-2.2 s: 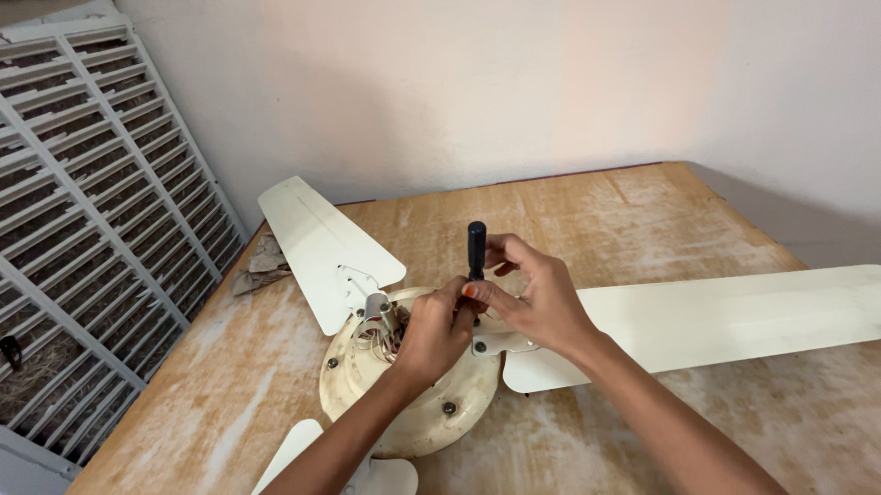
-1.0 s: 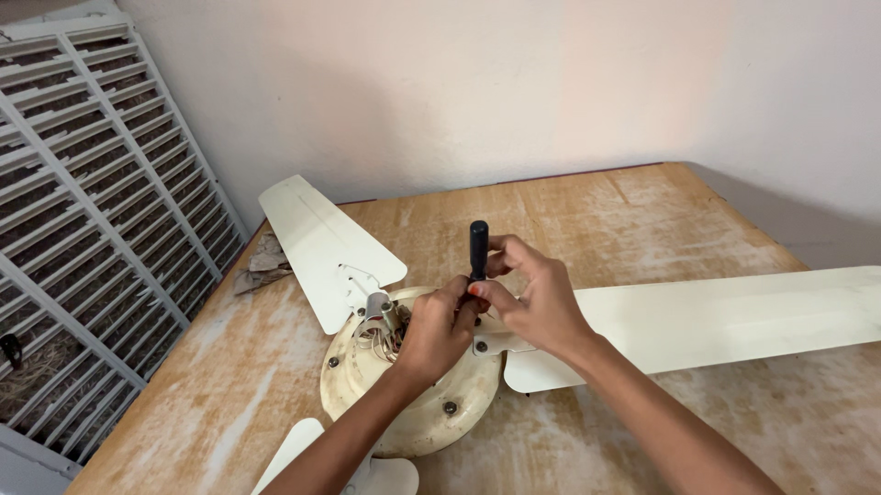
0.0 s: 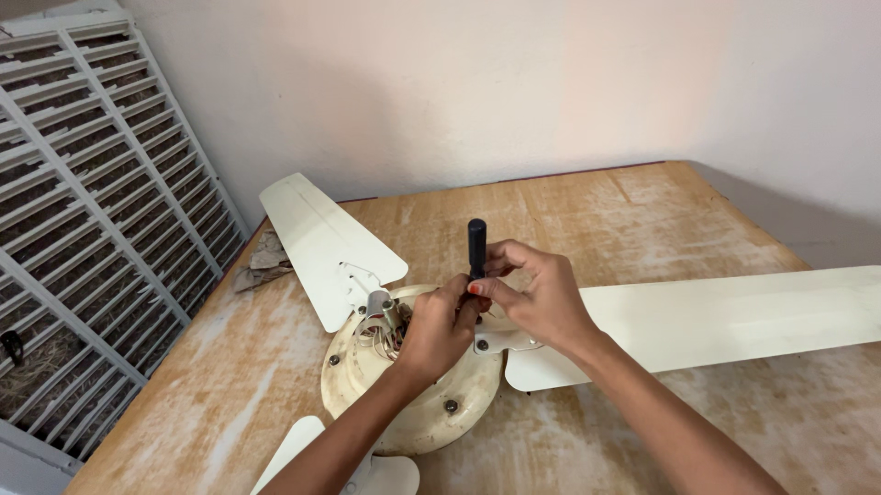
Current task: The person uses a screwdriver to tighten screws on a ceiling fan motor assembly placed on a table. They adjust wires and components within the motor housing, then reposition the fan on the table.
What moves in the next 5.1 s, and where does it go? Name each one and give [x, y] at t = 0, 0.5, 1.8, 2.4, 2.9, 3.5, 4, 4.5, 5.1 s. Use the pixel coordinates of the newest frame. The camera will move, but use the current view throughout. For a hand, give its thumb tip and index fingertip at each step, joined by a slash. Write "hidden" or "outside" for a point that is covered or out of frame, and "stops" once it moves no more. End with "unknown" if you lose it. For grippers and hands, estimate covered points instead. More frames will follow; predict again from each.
right hand: [474, 288]/[475, 266] [472, 285]/[476, 260] [469, 290]/[481, 256] [474, 289]/[479, 250] [481, 281]/[477, 244] [487, 275]/[477, 238] [489, 273]/[477, 239] [476, 281]/[481, 262] [475, 279]/[476, 247]

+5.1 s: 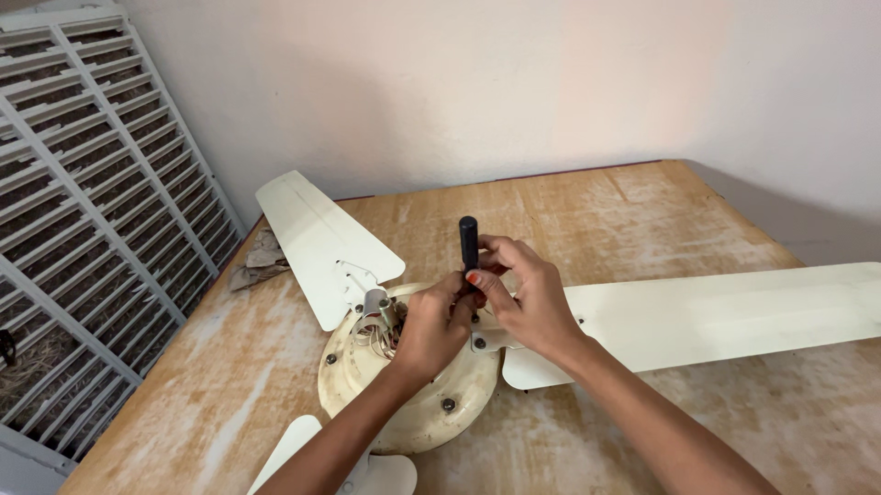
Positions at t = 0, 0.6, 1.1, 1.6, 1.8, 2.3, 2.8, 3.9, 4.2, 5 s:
right hand: [470, 276]/[471, 244] [456, 287]/[475, 255] [460, 284]/[473, 264] [466, 284]/[465, 258] [470, 285]/[474, 261] [468, 279]/[472, 252] [465, 283]/[473, 258] [467, 281]/[473, 250] [472, 282]/[471, 257] [467, 286]/[467, 257]

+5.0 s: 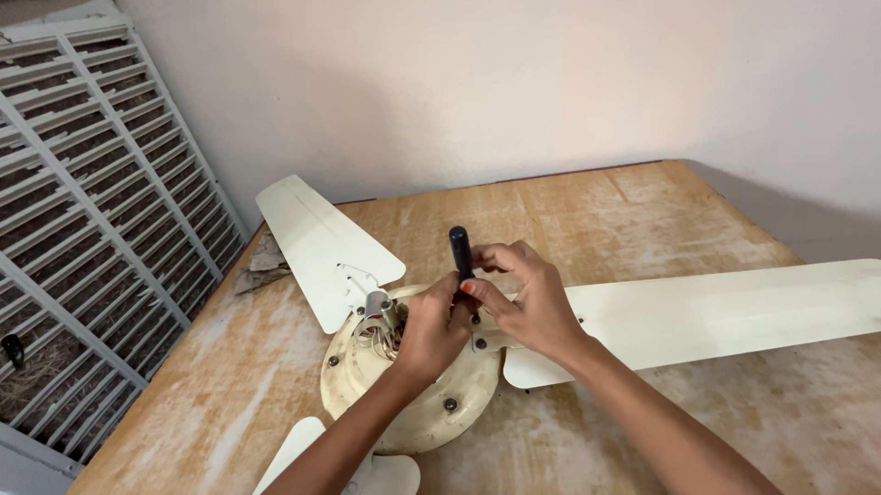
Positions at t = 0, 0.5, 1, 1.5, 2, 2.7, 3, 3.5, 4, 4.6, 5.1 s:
black-handled screwdriver: [464, 264] [479, 262] [478, 256] [480, 255] [481, 257] [483, 253] [482, 258] [479, 256] [491, 252] [497, 249] [487, 254]
left hand: [466, 300]/[467, 293] [480, 301]/[471, 291] [480, 299]/[473, 293] [469, 298]/[472, 290] [477, 302]/[474, 296] [476, 300]/[470, 293] [472, 300]/[477, 293] [477, 302]/[476, 297] [482, 301]/[477, 298] [483, 305]/[473, 296] [479, 308]/[477, 303]
right hand: [468, 287]/[469, 259] [475, 284]/[470, 266] [469, 281]/[477, 263] [463, 284]/[483, 262] [475, 278]/[467, 259] [465, 284]/[483, 262] [475, 285]/[468, 258] [471, 283]/[473, 266] [483, 280]/[482, 267] [471, 280]/[506, 272] [479, 270]/[468, 247]

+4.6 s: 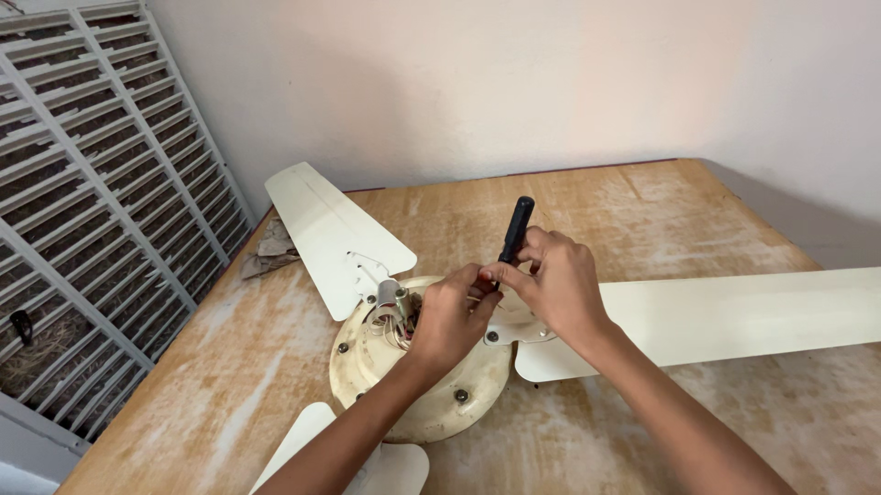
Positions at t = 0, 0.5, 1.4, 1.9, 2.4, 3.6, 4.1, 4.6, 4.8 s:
black-handled screwdriver: [513, 239] [504, 243] [508, 248] [515, 246] [517, 248] [503, 299] [500, 312] [484, 319] [502, 328]
left hand: [497, 295]/[486, 286] [492, 298]/[490, 293] [495, 295]/[485, 277] [491, 295]/[488, 278] [492, 295]/[490, 277] [399, 305]/[385, 279] [384, 319]/[386, 287] [384, 339]/[387, 293] [392, 345]/[388, 294]
right hand: [486, 269]/[521, 263] [495, 260]/[485, 235] [489, 268]/[505, 259] [486, 265]/[517, 258] [489, 268]/[519, 257] [480, 287]/[494, 277] [469, 311]/[476, 284] [489, 308]/[468, 287] [513, 320]/[496, 301]

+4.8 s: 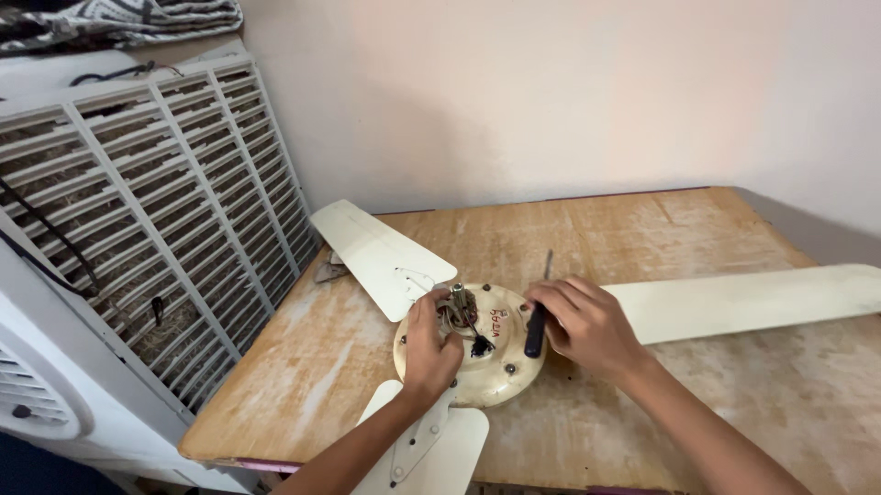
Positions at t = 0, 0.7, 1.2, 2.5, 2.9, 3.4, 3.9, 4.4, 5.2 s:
black-handled screwdriver: [538, 316] [580, 397] [567, 396] stops
silver cylindrical capacitor with wires: [443, 305] hidden hidden [437, 300] [433, 313] [430, 316] [426, 320] [448, 336] [483, 360]
left hand: [448, 334]/[445, 293] [452, 339]/[446, 300] [420, 310]/[436, 291] [416, 307]/[425, 290] [428, 325]/[440, 296] [418, 334]/[450, 291] [418, 339]/[425, 314] [448, 355]/[442, 334] [508, 378]/[483, 336]
right hand: [547, 315]/[533, 297] [594, 410]/[580, 385] [578, 405]/[571, 382] [451, 324]/[456, 281] [469, 306]/[471, 282] [479, 299]/[474, 289] [488, 292]/[480, 282] [497, 282]/[483, 279] [484, 355]/[491, 328]

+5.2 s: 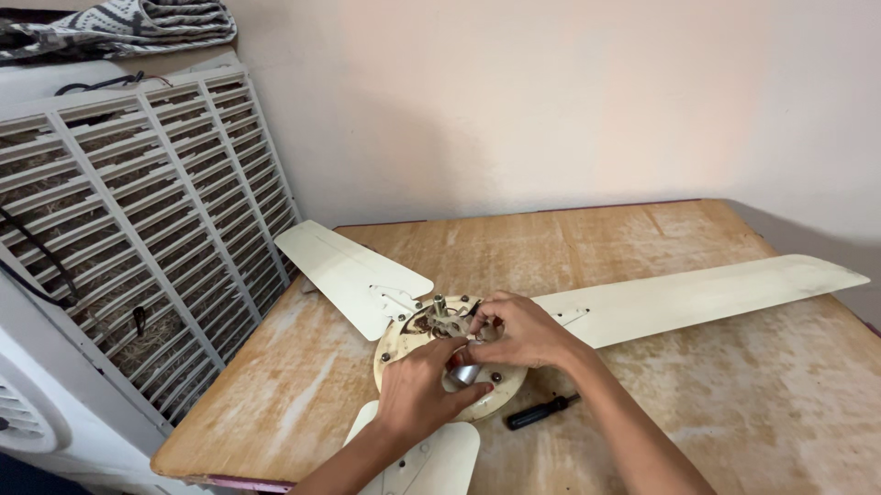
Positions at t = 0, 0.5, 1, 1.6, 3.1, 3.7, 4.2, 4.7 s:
silver cylindrical capacitor with wires: [465, 370] [493, 363] [514, 342] [516, 348] [495, 409] [498, 414] stops
small black wire connector: hidden [479, 299] [471, 292] [477, 294] [461, 328] [477, 330] [471, 332] [469, 335]
left hand: [488, 390]/[465, 347] [462, 340]/[460, 310] [461, 349]/[452, 329] [418, 319]/[423, 304] [438, 323]/[435, 300] [448, 334]/[435, 302] [434, 330]/[428, 306] [443, 337]/[430, 306]
right hand: [466, 365]/[475, 338] [487, 362]/[480, 333] [507, 337]/[495, 313] [507, 336]/[496, 322] [463, 340]/[462, 329] [474, 349]/[467, 331] [482, 339]/[463, 330] [480, 336]/[465, 325]

